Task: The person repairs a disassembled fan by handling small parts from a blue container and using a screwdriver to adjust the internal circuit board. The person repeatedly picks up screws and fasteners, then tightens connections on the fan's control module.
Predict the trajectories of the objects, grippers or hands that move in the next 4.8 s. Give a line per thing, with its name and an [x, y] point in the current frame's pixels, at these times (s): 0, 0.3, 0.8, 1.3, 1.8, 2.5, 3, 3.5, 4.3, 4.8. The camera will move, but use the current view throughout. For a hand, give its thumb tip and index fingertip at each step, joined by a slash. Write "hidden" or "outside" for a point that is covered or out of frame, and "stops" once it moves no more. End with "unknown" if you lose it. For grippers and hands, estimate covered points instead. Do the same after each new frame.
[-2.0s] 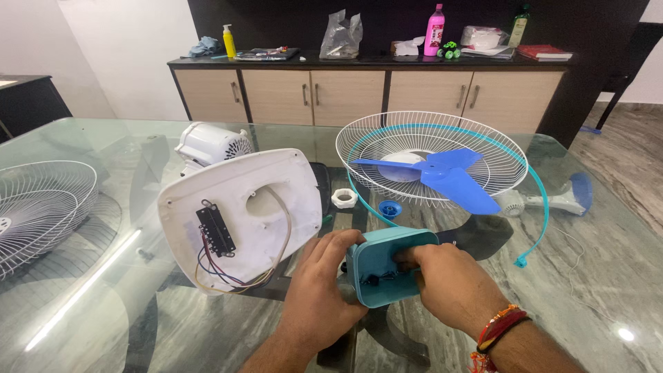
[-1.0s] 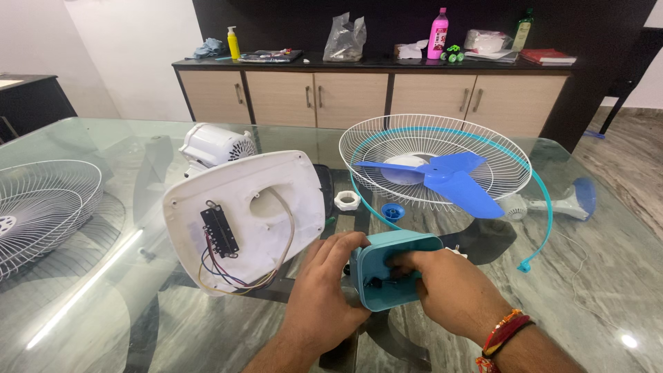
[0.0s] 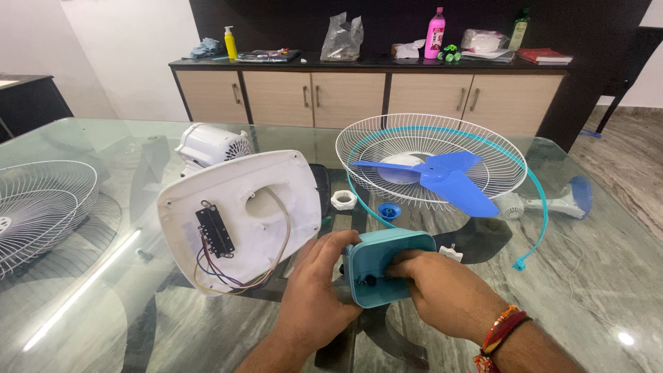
teal plastic container: [390, 267] [390, 267] [393, 268] [394, 268] [395, 269] [402, 272] [401, 270] [400, 269] [392, 268] [391, 267]
small round-headed screw: hidden hidden hidden hidden hidden hidden [375, 276] [380, 278] [390, 257] hidden
right hand: [417, 289]/[383, 274] [411, 285]/[385, 261] [405, 295]/[368, 276] [396, 282]/[378, 273] [384, 288]/[373, 279] [381, 292]/[378, 283] [383, 272]/[374, 275] [386, 278]/[386, 274] [400, 259]/[384, 244] [408, 276]/[386, 274]

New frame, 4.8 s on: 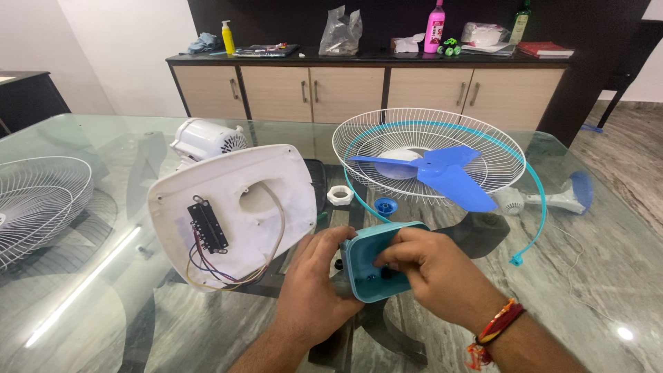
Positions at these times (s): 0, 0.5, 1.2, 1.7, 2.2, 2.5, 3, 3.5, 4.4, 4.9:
right hand: [403, 270]/[381, 268] [376, 281]/[364, 274] [392, 269]/[381, 268] [374, 273]/[366, 257] [377, 273]/[366, 254] [379, 274]/[367, 260] [415, 275]/[388, 264] [408, 281]/[372, 258] [429, 278]/[404, 262] [430, 281]/[404, 258]

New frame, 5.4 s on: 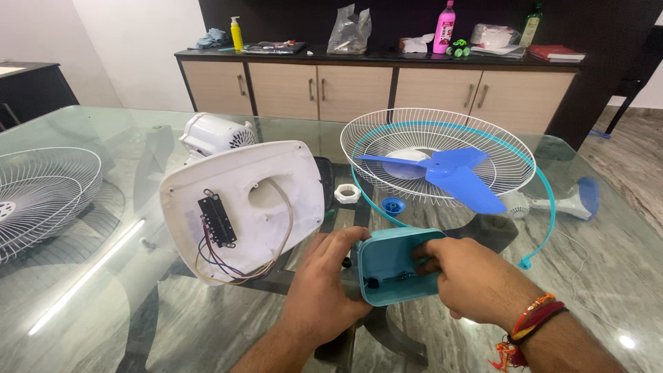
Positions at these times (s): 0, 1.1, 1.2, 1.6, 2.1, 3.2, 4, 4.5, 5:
short metal screw: hidden hidden hidden hidden hidden hidden hidden [400, 251] [409, 237]
left hand: [371, 302]/[364, 236] [381, 299]/[366, 236] [379, 301]/[366, 236] [379, 297]/[366, 235] [381, 299]/[366, 235] [380, 302]/[370, 238] [386, 300]/[373, 240] [386, 295]/[364, 234] [382, 296]/[359, 231]
right hand: [445, 283]/[422, 256] [453, 289]/[427, 263] [453, 288]/[429, 262] [448, 289]/[419, 261] [435, 287]/[404, 271] [414, 272]/[408, 263] [416, 278]/[406, 276] [405, 250]/[396, 248] [428, 240]/[413, 234]

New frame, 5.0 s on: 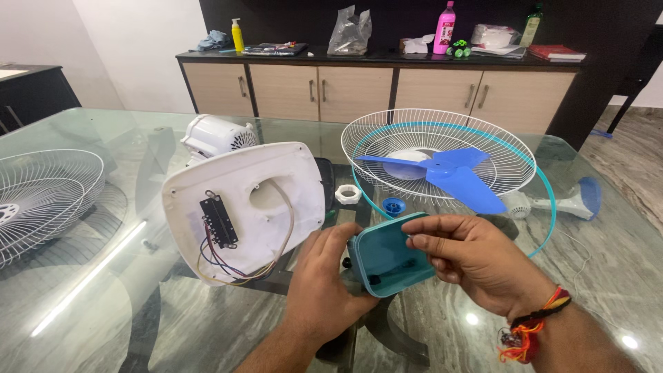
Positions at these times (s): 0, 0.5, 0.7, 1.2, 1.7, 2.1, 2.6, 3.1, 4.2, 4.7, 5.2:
left hand: [381, 296]/[358, 231] [380, 295]/[365, 231] [381, 299]/[368, 236] [381, 297]/[368, 235] [385, 297]/[376, 236] [390, 298]/[378, 238] [389, 296]/[378, 238] [386, 296]/[371, 231] [384, 300]/[371, 236] [387, 301]/[372, 237] [382, 299]/[367, 233]
right hand: [427, 239]/[412, 234] [415, 260]/[410, 255] [415, 268]/[413, 265] [418, 262]/[413, 255] [420, 270]/[413, 262] [409, 264]/[409, 264] [419, 263]/[414, 257] [405, 255]/[404, 251] [419, 265]/[409, 252] [410, 272]/[400, 264] [407, 261]/[400, 252]

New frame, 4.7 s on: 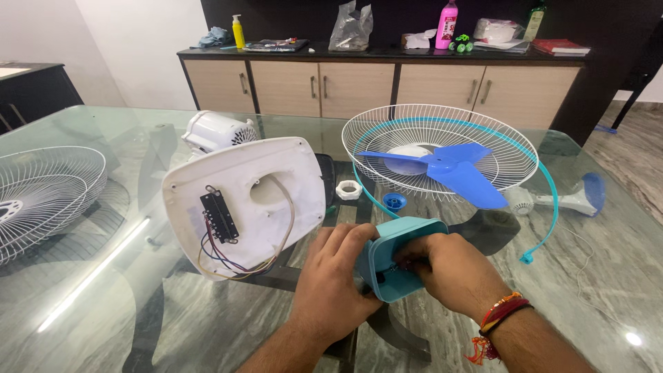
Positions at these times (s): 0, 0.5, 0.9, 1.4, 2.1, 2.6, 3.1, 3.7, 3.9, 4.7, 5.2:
right hand: [413, 268]/[403, 261] [410, 257]/[403, 248] [415, 260]/[404, 242] [410, 268]/[403, 262] [410, 272]/[405, 276] [416, 266]/[408, 254] [407, 274]/[404, 274] [418, 274]/[405, 263] [436, 268]/[419, 254] [427, 269]/[411, 266] [432, 269]/[416, 255]

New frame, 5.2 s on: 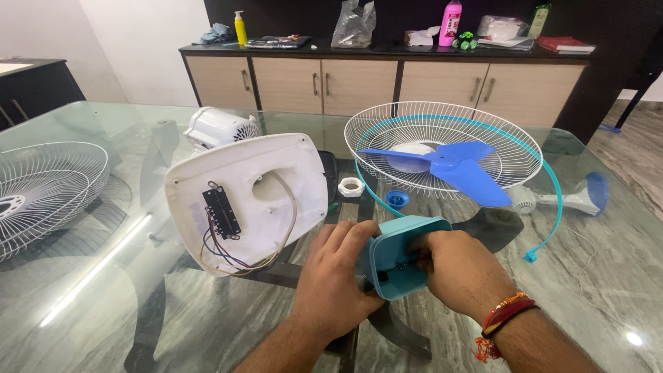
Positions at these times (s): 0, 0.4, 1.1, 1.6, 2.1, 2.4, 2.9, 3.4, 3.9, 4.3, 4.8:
teal plastic container: [407, 257] [407, 256] [408, 257] [409, 256] [408, 258] [409, 257] [401, 244] [405, 240] stops
small silver screw: hidden hidden hidden hidden hidden hidden [416, 242] [394, 240] [318, 263] [326, 256] [334, 248]
left hand: [391, 296]/[376, 230] [390, 296]/[376, 230] [388, 296]/[374, 230] [390, 294]/[375, 228] [393, 296]/[377, 231] [393, 296]/[377, 232] [391, 289]/[362, 220] [399, 297]/[354, 207] [309, 278]/[304, 261] [210, 231]/[200, 239] [249, 230]/[229, 198]
right hand: [432, 267]/[417, 253] [429, 268]/[415, 264] [430, 273]/[416, 271] [433, 272]/[412, 264] [428, 273]/[416, 270] [427, 270]/[416, 268] [423, 240]/[417, 244] [403, 234]/[399, 244] [329, 261]/[324, 266] [334, 260]/[330, 257] [338, 251]/[330, 244]

